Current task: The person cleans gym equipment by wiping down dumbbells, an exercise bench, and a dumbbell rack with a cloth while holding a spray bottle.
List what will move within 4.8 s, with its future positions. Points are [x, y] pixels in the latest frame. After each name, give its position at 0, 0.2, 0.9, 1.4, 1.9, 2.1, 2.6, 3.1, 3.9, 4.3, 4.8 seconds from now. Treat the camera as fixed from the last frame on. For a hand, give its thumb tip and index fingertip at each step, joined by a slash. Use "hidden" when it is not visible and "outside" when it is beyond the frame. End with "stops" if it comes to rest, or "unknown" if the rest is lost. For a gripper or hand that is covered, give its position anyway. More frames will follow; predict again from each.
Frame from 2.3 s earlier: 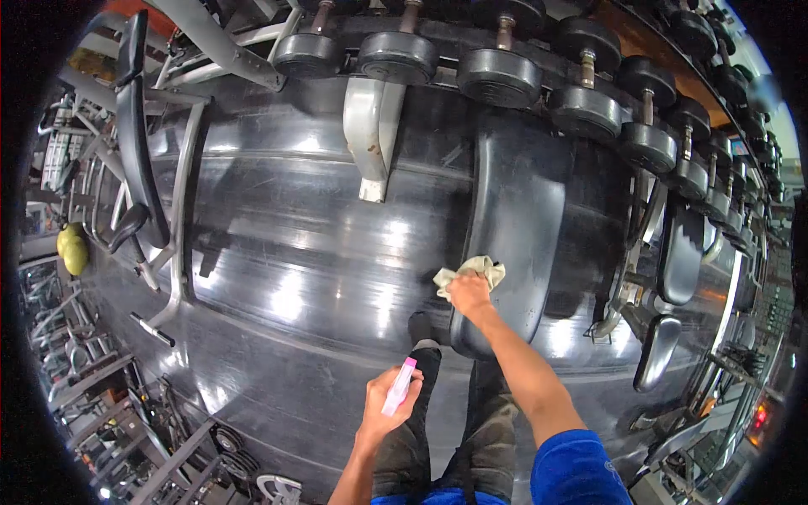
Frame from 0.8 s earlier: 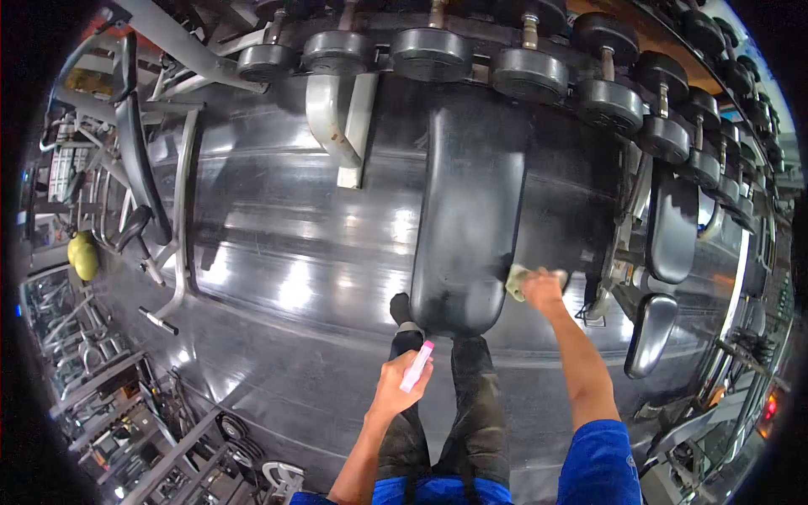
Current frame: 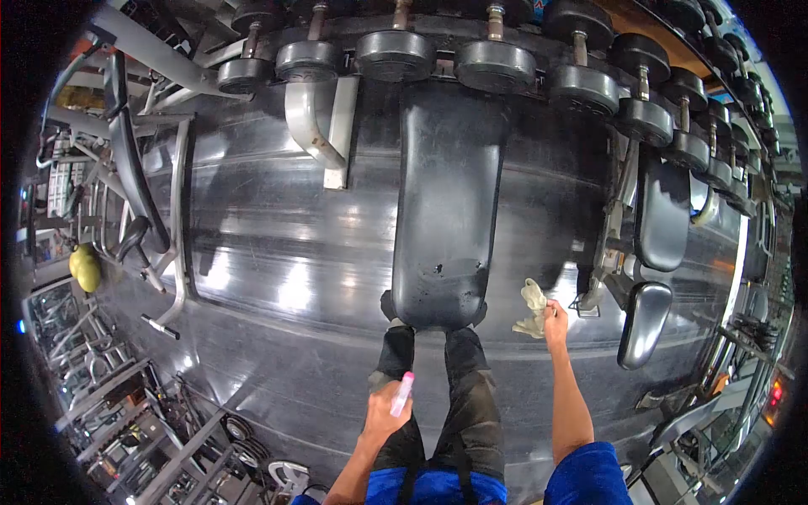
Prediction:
beige cleaning cloth: [533, 311] [530, 308] [469, 215] [481, 256] [450, 272] [454, 273] [441, 277] [451, 229] [471, 253] [499, 260] [481, 272]
spray bottle with pink nozzle: [401, 395] [393, 402] [409, 397] [395, 396] [378, 390] [368, 390] [353, 384] [377, 386] [430, 391] [455, 393] [431, 403]
left hand: [408, 395]/[403, 392] [399, 402]/[395, 400] [416, 395]/[414, 390] [404, 394]/[404, 388] [387, 386]/[385, 380] [378, 386]/[377, 380] [363, 378]/[364, 374] [387, 383]/[387, 376] [441, 386]/[441, 379] [467, 389]/[467, 383] [444, 397]/[444, 392]
right hand: [547, 309]/[543, 302] [547, 304]/[544, 295] [470, 242]/[469, 228] [491, 249]/[491, 242] [451, 293]/[439, 284] [472, 277]/[463, 267] [437, 296]/[425, 285] [464, 243]/[456, 235] [475, 275]/[467, 262] [507, 250]/[510, 240] [485, 288]/[487, 275]

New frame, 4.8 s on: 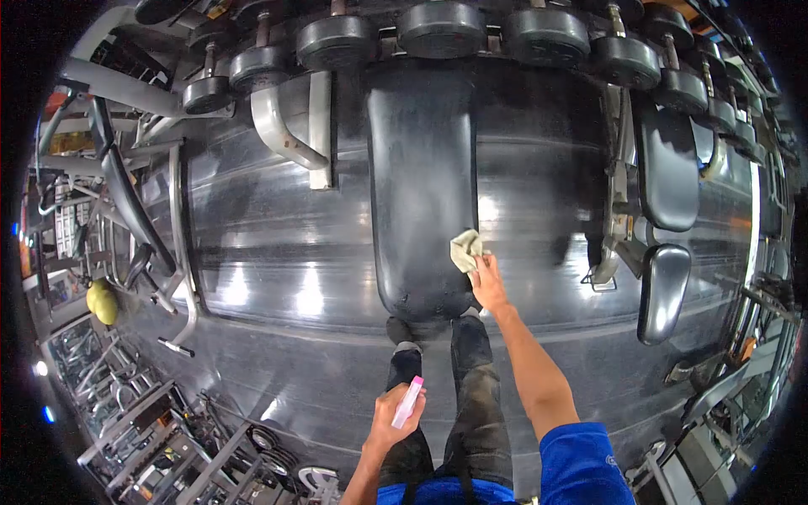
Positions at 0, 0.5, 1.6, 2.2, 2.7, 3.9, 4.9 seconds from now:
beige cleaning cloth: [467, 252] [448, 322] [363, 215] [435, 312] [443, 251] [426, 355] [419, 305]
spray bottle with pink nozzle: [408, 403] [349, 414] [325, 416] [330, 417] [338, 420] [350, 437] [338, 435]
left hand: [423, 396]/[422, 391] [360, 412]/[360, 408] [335, 414]/[334, 407] [338, 414]/[337, 408] [347, 416]/[345, 411] [365, 430]/[362, 425] [351, 425]/[348, 420]
right hand: [474, 270]/[474, 256] [446, 322]/[459, 315] [362, 214]/[366, 200] [437, 330]/[429, 324] [452, 273]/[448, 263] [432, 346]/[436, 341] [422, 284]/[428, 278]

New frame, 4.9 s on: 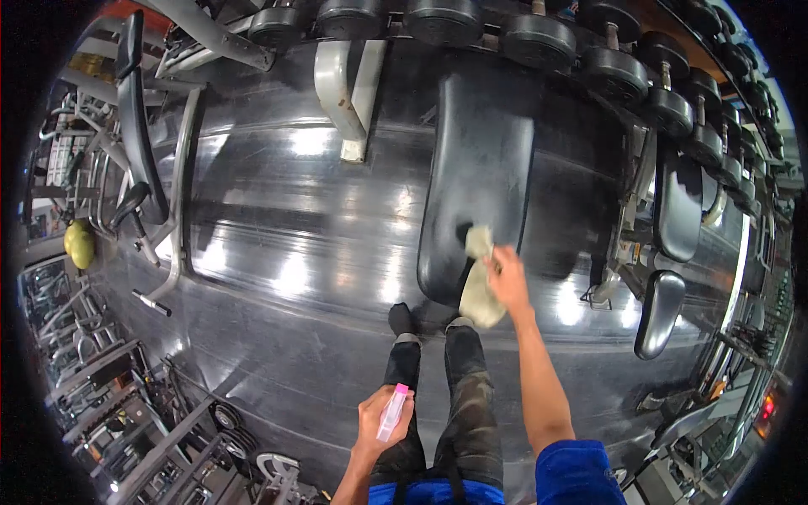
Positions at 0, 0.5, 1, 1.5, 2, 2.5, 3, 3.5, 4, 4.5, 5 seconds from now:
beige cleaning cloth: [480, 280] [455, 259] [459, 294] [428, 251] [498, 343] [615, 434] [708, 435] [777, 338] hidden hidden hidden
spray bottle with pink nozzle: [393, 413] [388, 405] [385, 411] [371, 417] [380, 471] outside outside hidden hidden hidden hidden
left hand: [408, 400]/[407, 395] [402, 392]/[402, 385] [400, 402]/[399, 396] [385, 407]/[385, 401] [401, 469]/[403, 463] outside outside unknown
right hand: [487, 260]/[492, 255] [425, 280]/[421, 274] [468, 277]/[474, 273] [427, 264]/[424, 257] [518, 338]/[515, 329] [648, 435]/[645, 413] [704, 451]/[717, 416] [780, 351]/[782, 322] unknown

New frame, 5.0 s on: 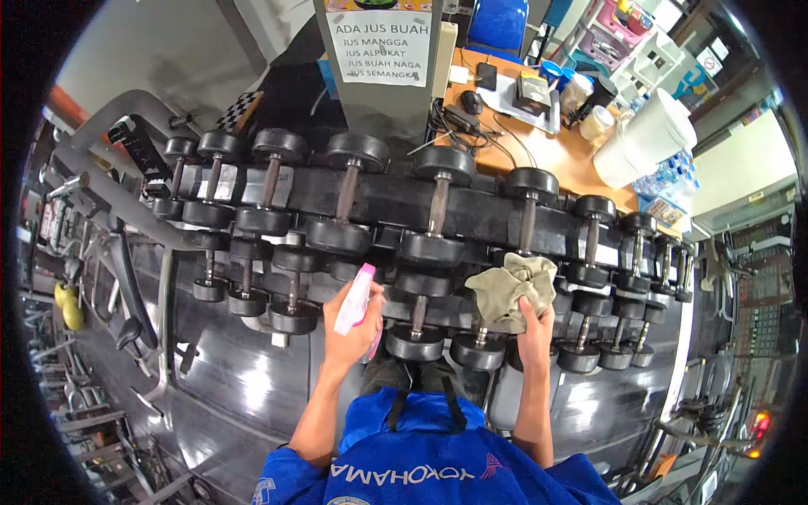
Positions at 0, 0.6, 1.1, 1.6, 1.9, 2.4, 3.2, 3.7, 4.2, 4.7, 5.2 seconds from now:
beige cleaning cloth: [513, 290] [519, 250] [513, 230] [476, 156] [443, 150] [442, 157] [479, 182] [415, 149] [433, 120] [436, 139] [445, 148]
spray bottle with pink nozzle: [356, 300] [403, 187] [425, 170] [410, 189] [417, 236] [423, 237] [425, 238] [429, 240] [431, 242] [428, 240] [424, 239]
left hand: [380, 296]/[381, 292] [416, 196]/[416, 192] [430, 175]/[431, 177] [419, 196]/[421, 193] [428, 242]/[429, 235] [429, 242]/[431, 229] [427, 241]/[429, 227] [431, 244]/[433, 228] [431, 249]/[432, 228] [428, 249]/[430, 227] [425, 244]/[426, 226]
right hand: [523, 299]/[525, 283] [530, 252]/[533, 245] [524, 229]/[528, 224] [459, 176]/[460, 163] [417, 165]/[405, 154] [407, 171]/[398, 166] [479, 182]/[481, 174] [412, 158]/[408, 155] [434, 122]/[438, 112] [432, 128]/[435, 134] [444, 144]/[445, 148]

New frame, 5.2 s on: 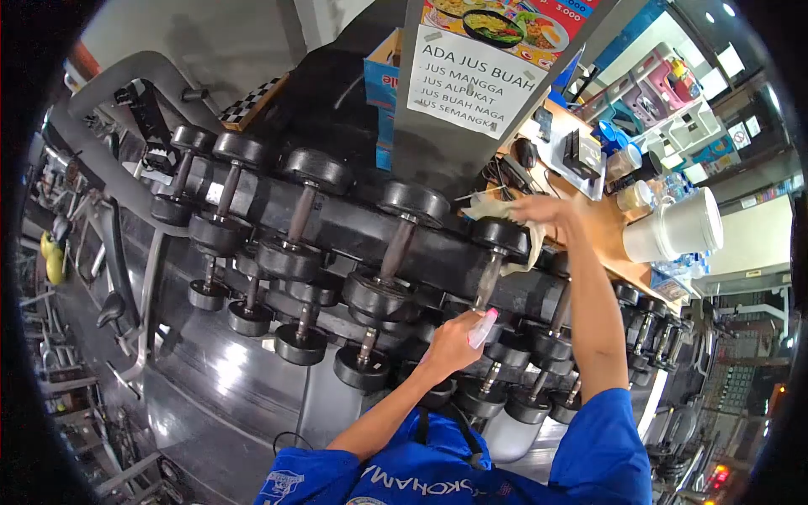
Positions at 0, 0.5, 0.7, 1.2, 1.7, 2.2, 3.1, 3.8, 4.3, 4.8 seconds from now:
beige cleaning cloth: [508, 217] [523, 240] [535, 241] [554, 309] [537, 314] [485, 290] [514, 292] [514, 283] [470, 262] [499, 270]
spray bottle with pink nozzle: [482, 330] [481, 328] [478, 329] [463, 334] [474, 319] [451, 339] stops
left hand: [482, 334]/[486, 317] [481, 334]/[486, 318] [481, 332]/[485, 316] [472, 340]/[463, 341] [483, 323]/[474, 323] [466, 339]/[460, 341] [465, 340]/[461, 341] [470, 337]/[465, 337] [466, 340]/[464, 339] [468, 344]/[465, 340]
right hand: [509, 216]/[505, 215] [520, 222]/[517, 224] [547, 220]/[542, 216] [581, 309]/[573, 299] [546, 310]/[547, 302] [483, 316]/[480, 305] [549, 289]/[534, 282] [531, 263]/[523, 254] [484, 247]/[478, 234] [532, 258]/[523, 245]

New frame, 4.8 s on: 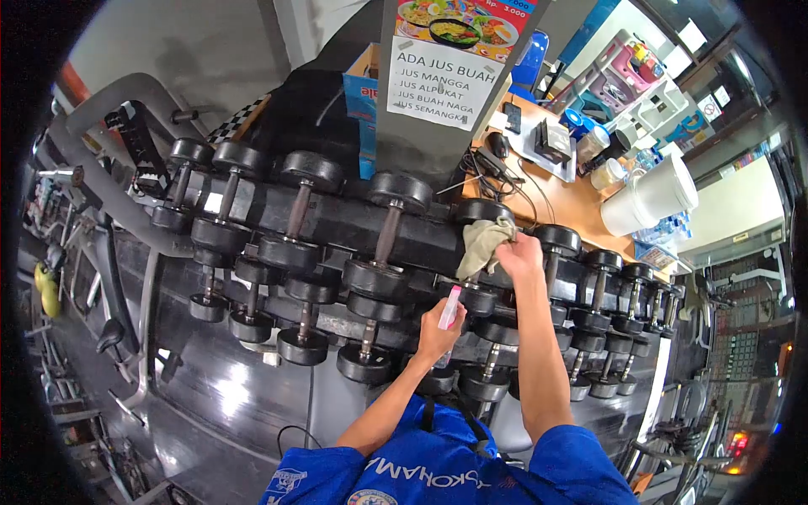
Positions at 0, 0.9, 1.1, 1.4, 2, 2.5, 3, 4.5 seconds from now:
beige cleaning cloth: [484, 244] [557, 334] [528, 319] [436, 289] [452, 293] [483, 290] [503, 304] [474, 355]
spray bottle with pink nozzle: [449, 311] [460, 334] [450, 336] [417, 346] [409, 356] [411, 360] [407, 360] [414, 376]
left hand: [464, 312]/[460, 309] [468, 335]/[462, 334] [460, 336]/[457, 336] [430, 343]/[428, 344] [423, 353]/[420, 353] [426, 358]/[424, 356] [421, 359]/[418, 356] [427, 373]/[424, 371]
right hand: [512, 228]/[502, 218] [581, 332]/[576, 320] [519, 326]/[521, 320] [439, 307]/[433, 293] [456, 307]/[446, 298] [488, 314]/[493, 303] [499, 319]/[505, 304] [502, 341]/[492, 336]

